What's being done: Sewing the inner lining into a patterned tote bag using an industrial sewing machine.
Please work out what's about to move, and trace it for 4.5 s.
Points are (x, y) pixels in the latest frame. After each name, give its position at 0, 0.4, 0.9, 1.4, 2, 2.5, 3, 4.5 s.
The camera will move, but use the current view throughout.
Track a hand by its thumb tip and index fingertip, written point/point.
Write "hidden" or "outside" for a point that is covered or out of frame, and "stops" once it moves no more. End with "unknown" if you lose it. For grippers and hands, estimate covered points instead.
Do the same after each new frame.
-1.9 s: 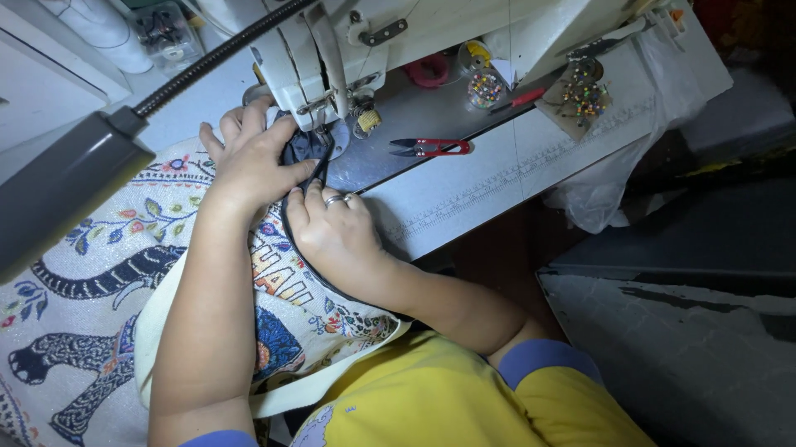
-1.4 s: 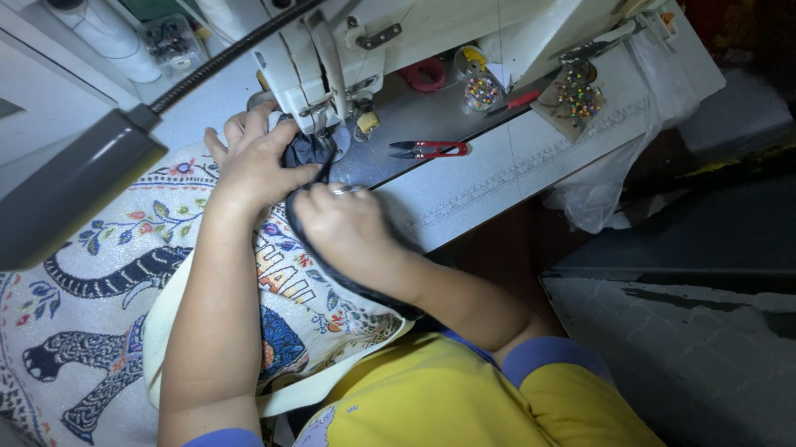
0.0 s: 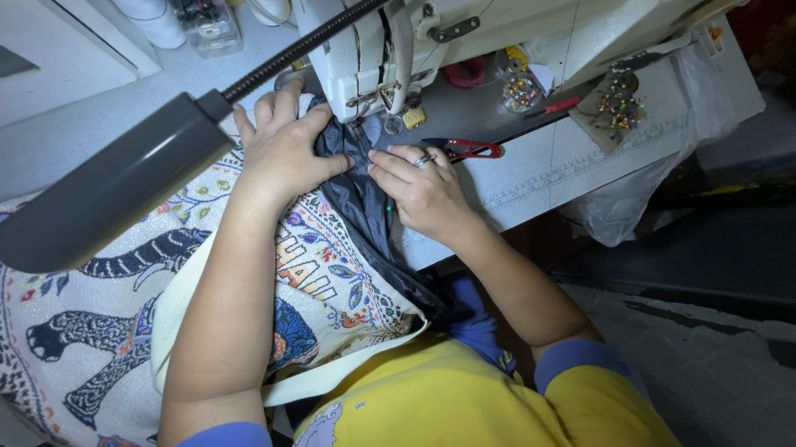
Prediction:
elephant-patterned tote bag with dark lining: (218, 273) (218, 271) (217, 263) (223, 232) (206, 281) (198, 290) (185, 287) (188, 292)
left hand: (351, 164)/(333, 115) (350, 161)/(332, 116) (344, 146)/(322, 123) (341, 126)/(329, 78) (237, 169)/(188, 110) unknown
right hand: (392, 180)/(371, 170) (390, 177)/(370, 165) (389, 175)/(367, 157) (387, 165)/(362, 147) (400, 200)/(392, 190) (359, 321)/(342, 284) (332, 311)/(319, 282) (389, 372)/(403, 356)

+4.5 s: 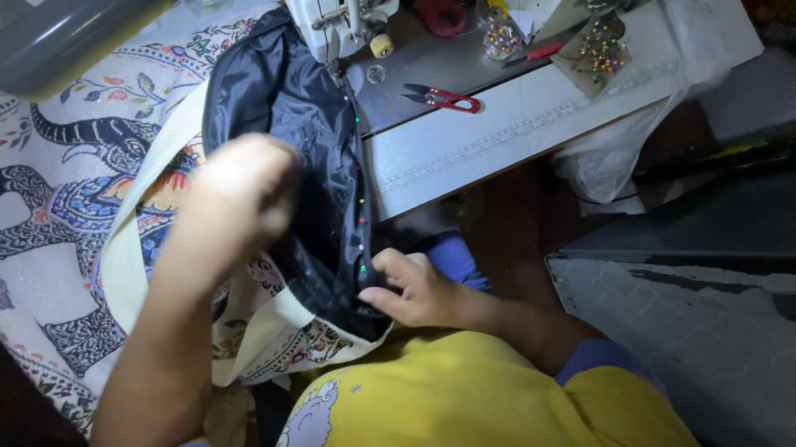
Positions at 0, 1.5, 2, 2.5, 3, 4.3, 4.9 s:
elephant-patterned tote bag with dark lining: (174, 205) (178, 195) (186, 198) (186, 193) (185, 194) (190, 188) (187, 195)
left hand: (287, 193)/(286, 176) (341, 197)/(339, 194) (364, 209)/(358, 209) (354, 187)/(343, 198) (357, 171)/(351, 171) (336, 141)/(339, 111) (338, 138)/(340, 109)
right hand: (366, 295)/(379, 281) (368, 259)/(366, 251) (375, 153)/(364, 119) (366, 114)/(349, 107) (369, 109)/(356, 112) (385, 92)/(387, 96) (483, 65)/(470, 54)

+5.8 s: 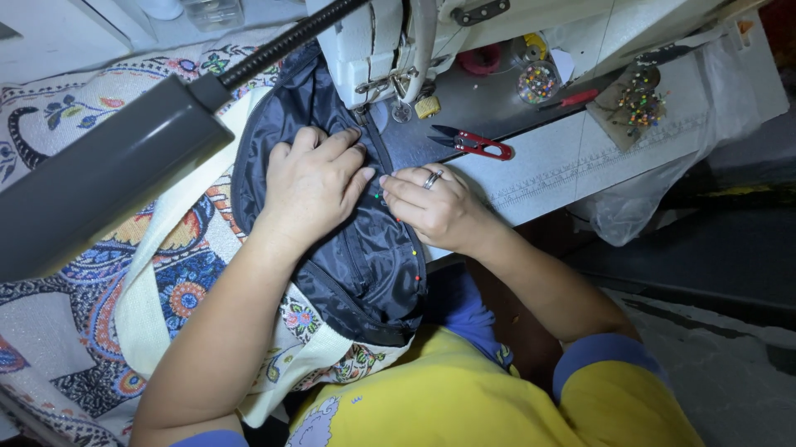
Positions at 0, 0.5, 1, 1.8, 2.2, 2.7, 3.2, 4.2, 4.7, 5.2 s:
elephant-patterned tote bag with dark lining: (187, 246) (188, 242) (191, 241) (185, 215) (183, 210) (180, 203) (180, 206) (192, 248) (148, 225) (171, 230)
left hand: (362, 175)/(362, 156) (363, 171)/(362, 150) (363, 169)/(359, 143) (351, 130)/(332, 99) (347, 119)/(330, 89) (345, 117)/(330, 86) (344, 118)/(331, 81) unknown
right hand: (391, 201)/(387, 203) (392, 200)/(389, 203) (398, 195)/(388, 198) (385, 153)/(370, 154) (384, 152)/(372, 140) (481, 83)/(478, 79) (554, 81)/(543, 74) (414, 225)/(391, 198) (392, 222)/(366, 210) (416, 204)/(403, 179)

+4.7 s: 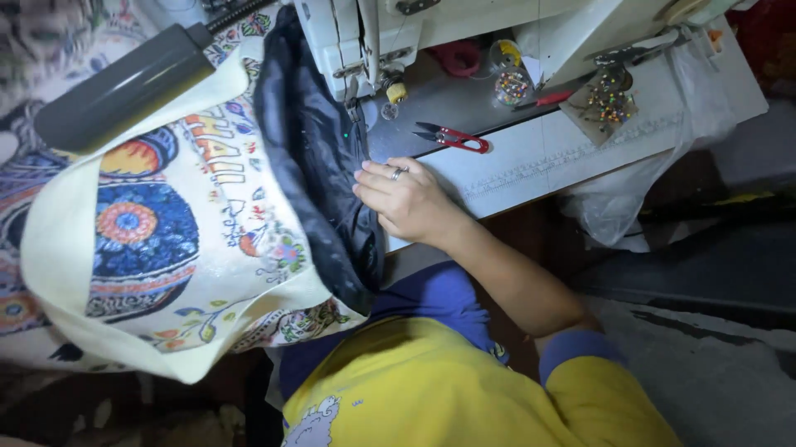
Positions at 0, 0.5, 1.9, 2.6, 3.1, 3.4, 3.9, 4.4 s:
elephant-patterned tote bag with dark lining: (168, 192) (186, 198) (190, 212) (184, 202) (195, 203) (207, 217) (205, 209) (213, 198)
right hand: (378, 204)/(355, 193) (401, 188)/(389, 166) (369, 212)/(376, 209) (349, 300)/(343, 279) (406, 193)/(398, 184) (389, 171)/(369, 160) (388, 157)/(371, 157) (357, 126)/(353, 133)

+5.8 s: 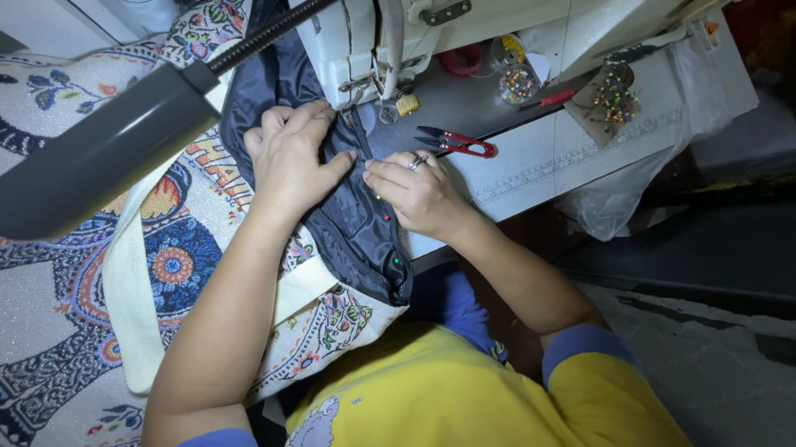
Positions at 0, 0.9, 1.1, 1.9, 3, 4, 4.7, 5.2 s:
elephant-patterned tote bag with dark lining: (187, 223) (189, 208) (185, 203) (184, 199) (174, 201) (178, 197) (175, 196) (175, 182)
left hand: (347, 156)/(334, 117) (340, 135)/(330, 100) (341, 129)/(332, 90) (329, 99)/(323, 67) (339, 130)/(328, 91) (341, 137)/(328, 99) (341, 136)/(330, 96) (332, 108)/(316, 69)
right hand: (382, 183)/(366, 180) (378, 171)/(361, 171) (377, 165)/(361, 165) (382, 158)/(351, 141) (364, 127)/(359, 136) (458, 130)/(447, 119) (385, 176)/(368, 170) (376, 163)/(356, 150)

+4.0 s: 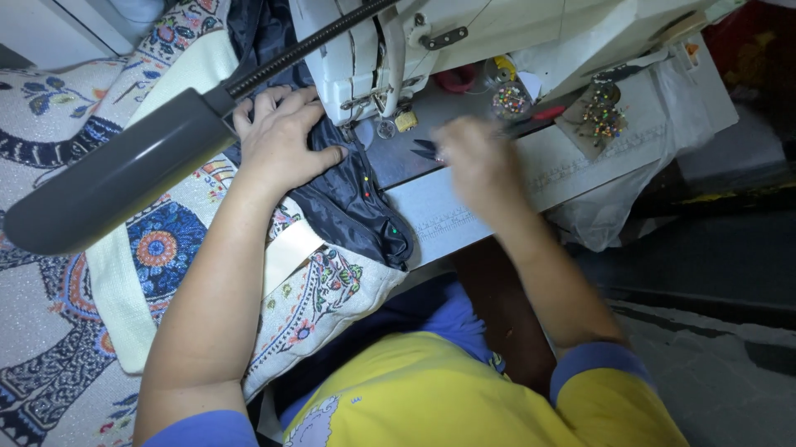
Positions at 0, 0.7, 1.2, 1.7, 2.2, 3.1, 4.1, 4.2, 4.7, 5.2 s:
elephant-patterned tote bag with dark lining: (180, 211) (178, 210) (178, 196) (168, 210) (174, 241) (183, 255) (168, 231) (166, 231) (169, 215) (169, 210)
yellow-headed sewing pin: (366, 180) hidden hidden hidden (347, 136) hidden hidden hidden hidden hidden
left hand: (340, 153)/(328, 116) (340, 152)/(329, 114) (331, 125)/(316, 88) (319, 125)/(303, 83) (396, 298)/(371, 234) (309, 311)/(320, 257) (309, 252)/(319, 237) (326, 262)/(332, 249) (359, 202)/(354, 173) (354, 207)/(353, 174)
right hand: (453, 146)/(442, 136) (383, 190)/(366, 185) (374, 178)/(355, 165) (360, 156)/(361, 155) (352, 149)/(356, 155) (509, 115)/(494, 103) (383, 198)/(369, 203) (383, 212)/(374, 216) (397, 216)/(386, 220) (373, 188)/(364, 182)

